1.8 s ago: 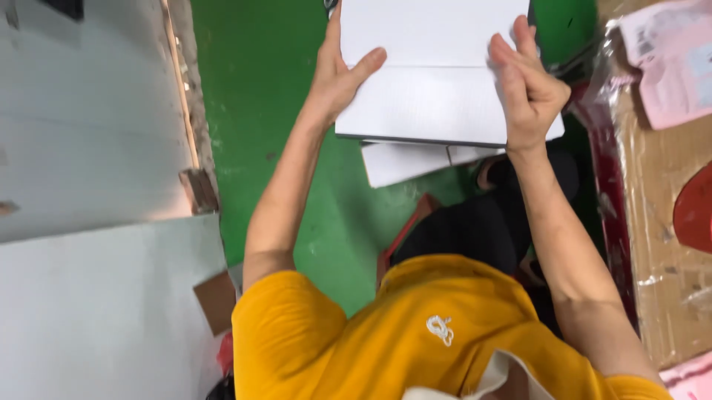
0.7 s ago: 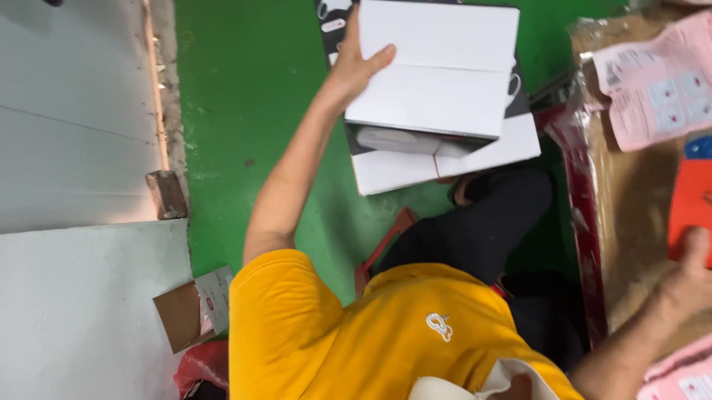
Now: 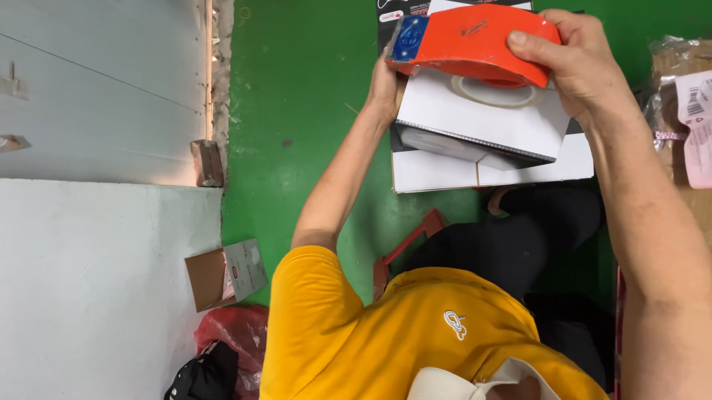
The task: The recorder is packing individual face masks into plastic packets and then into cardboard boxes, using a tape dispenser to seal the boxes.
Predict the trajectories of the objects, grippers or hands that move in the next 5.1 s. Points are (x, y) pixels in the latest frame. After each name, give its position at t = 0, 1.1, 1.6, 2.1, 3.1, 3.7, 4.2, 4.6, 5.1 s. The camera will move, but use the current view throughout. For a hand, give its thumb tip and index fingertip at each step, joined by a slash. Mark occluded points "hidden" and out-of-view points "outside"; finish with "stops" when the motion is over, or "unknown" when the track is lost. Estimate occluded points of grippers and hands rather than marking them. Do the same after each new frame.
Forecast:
black and white cardboard box: (481, 106) (483, 103) (497, 91) (509, 50) outside (520, 7) (422, 17) (415, 4) (648, 225)
orange tape dispenser: (476, 47) (476, 38) (513, 44) (702, 86) (550, 46) stops
left hand: (398, 44)/(410, 32) (398, 78)/(406, 69) (415, 80)/(402, 52) (403, 64)/(395, 10) (419, 101)/(431, 11) (447, 134)/(437, 128) (419, 82)/(425, 53) (397, 119)/(395, 88) (578, 214)/(613, 200)
right hand: (515, 40)/(515, 38) (485, 33)/(488, 14) (527, 52)/(559, 14) (663, 88)/(699, 92) (533, 57)/(514, 36) (481, 72)/(482, 61) outside outside unknown

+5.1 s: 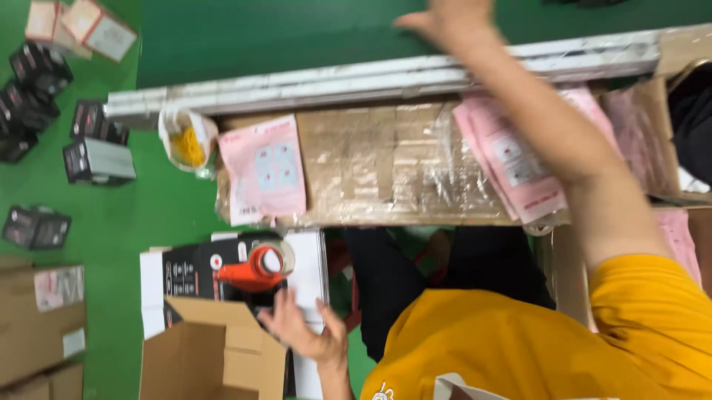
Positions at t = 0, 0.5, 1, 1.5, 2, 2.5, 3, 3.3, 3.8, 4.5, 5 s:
stack of black face masks: hidden (461, 48) (390, 157) (397, 172) (416, 184) (472, 171) (384, 159) (379, 175) (418, 202) (645, 217) (608, 199)
pink plastic packet: (540, 150) (540, 150) (540, 150) (540, 150) (540, 150) (540, 150) (540, 150) (540, 150) (540, 150) (490, 140) (493, 137)
left hand: (315, 299)/(288, 297) (423, 188)/(329, 125) (405, 200)/(346, 145) (411, 196)/(351, 154) (354, 230)/(327, 183) (302, 203)/(319, 182) (359, 192)/(370, 163) (388, 191)/(366, 171) (397, 221)/(396, 211) (518, 180)/(512, 169) (525, 180)/(524, 165)

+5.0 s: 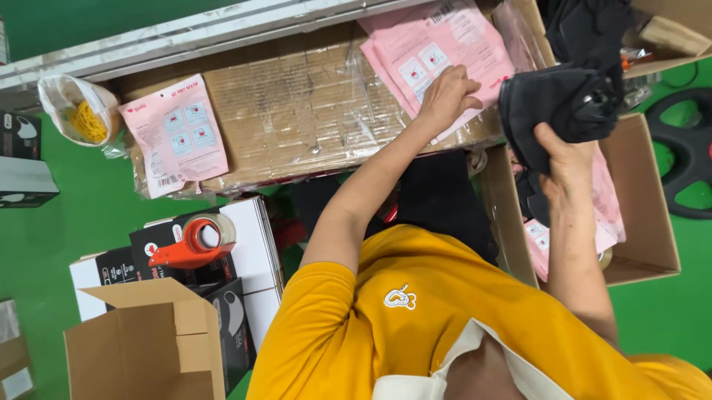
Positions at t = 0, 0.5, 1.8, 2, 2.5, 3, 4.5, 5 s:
stack of black face masks: (558, 109) (539, 97) (519, 95) (468, 87) (432, 90) (413, 92) hidden hidden
pink plastic packet: (443, 61) (439, 74) (372, 86) (383, 94) (376, 95) (384, 116) (296, 130) (209, 146)
left hand: (480, 105)/(478, 90) (485, 102)/(484, 96) (419, 73)/(415, 65) (432, 101)/(435, 86) (413, 81)/(391, 38) (388, 127)/(387, 94) (247, 104)/(259, 118) (128, 129)/(54, 138)
right hand: (535, 127)/(562, 93) (517, 106)/(530, 86) (497, 115)/(519, 82) (456, 95)/(461, 71) (441, 110)/(439, 82) (425, 114)/(410, 87) (317, 106)/(309, 64) outside

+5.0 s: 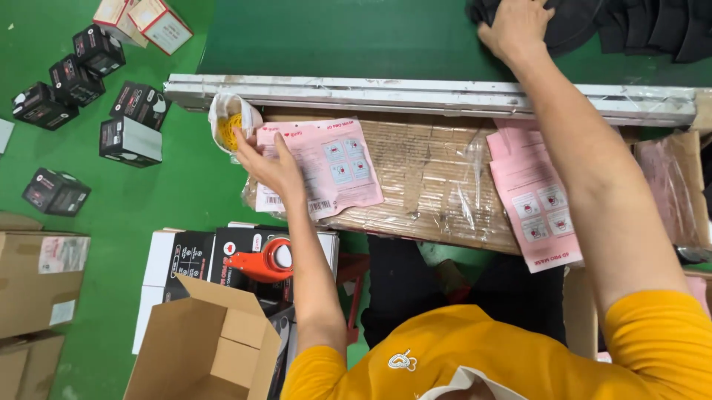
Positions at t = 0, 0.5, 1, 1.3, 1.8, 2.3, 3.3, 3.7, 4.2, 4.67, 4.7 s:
stack of black face masks: (551, 22) (446, 162) (437, 187) (432, 181) (482, 157) (450, 165) (560, 174) (536, 207) (580, 161) (545, 167) (542, 166)
pink plastic packet: (540, 206) (540, 206) (540, 206) (540, 206) (467, 187) (466, 184) (449, 184) (426, 155) (428, 159) (421, 151) (423, 154)
left hand: (278, 135)/(232, 128) (443, 191)/(421, 127) (448, 213)/(412, 149) (434, 197)/(405, 150) (430, 197)/(410, 170) (423, 180)/(432, 161) (454, 207)/(454, 197) (440, 196)/(449, 185) (453, 189)/(454, 177) (453, 164)/(452, 150) (451, 162)/(450, 148)
right hand: (486, 27)/outside (481, 192)/(471, 104) (445, 210)/(446, 171) (445, 194)/(451, 167) (500, 148)/(497, 132) (467, 158)/(467, 151) (549, 168)/(560, 158) (528, 215)/(540, 197) (567, 175)/(581, 163) (527, 183)/(560, 165) (531, 183)/(566, 166)

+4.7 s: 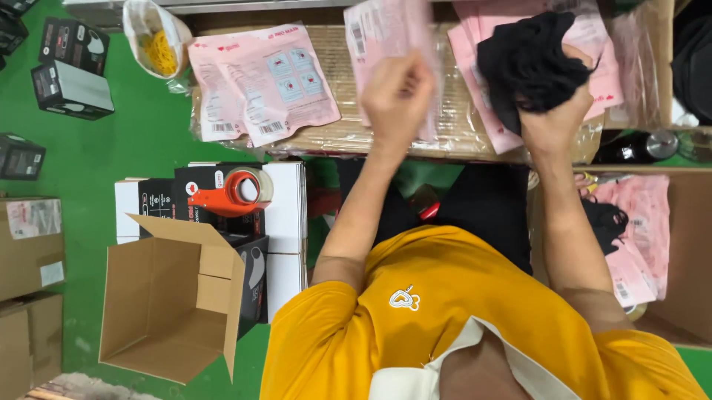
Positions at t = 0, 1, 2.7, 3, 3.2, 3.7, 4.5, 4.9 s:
stack of black face masks: (532, 64) (541, 94) hidden hidden hidden hidden hidden hidden
stack of black face masks: hidden hidden hidden outside (444, 60) (421, 104) (449, 88) (417, 89)
pink plastic packet: (392, 61) (504, 106) (323, 93) (306, 93) stops
left hand: (425, 68)/(423, 49) (492, 122)/(481, 38) (270, 56)/(218, 53) (292, 42)/(240, 23) (421, 100)/outside (420, 120)/(378, 52) (357, 114)/(364, 84) (417, 126)/(410, 86)
right hand: (517, 88)/(558, 62) (534, 116)/(525, 91) unknown

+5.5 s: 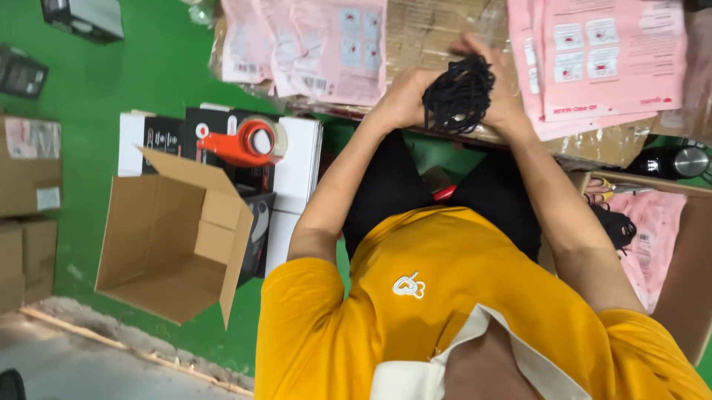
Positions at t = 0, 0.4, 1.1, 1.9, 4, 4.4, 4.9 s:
stack of black face masks: (457, 96) (651, 84) (707, 101) (639, 101) hidden hidden hidden
stack of black face masks: hidden hidden hidden hidden hidden outside (487, 65)
pink plastic packet: (612, 58) (623, 51) (624, 35) (631, 55) (371, 28) (360, 24) (360, 24)
left hand: (448, 101)/(452, 79) (597, 49)/(593, 16) (640, 81)/(642, 73) (633, 98)/(676, 29) outside (514, 57)/outside (488, 111)/(449, 12)
right hand: (450, 80)/(473, 26) (623, 99)/(642, 86) (673, 109)/(692, 96) (653, 122)/(662, 100) unknown

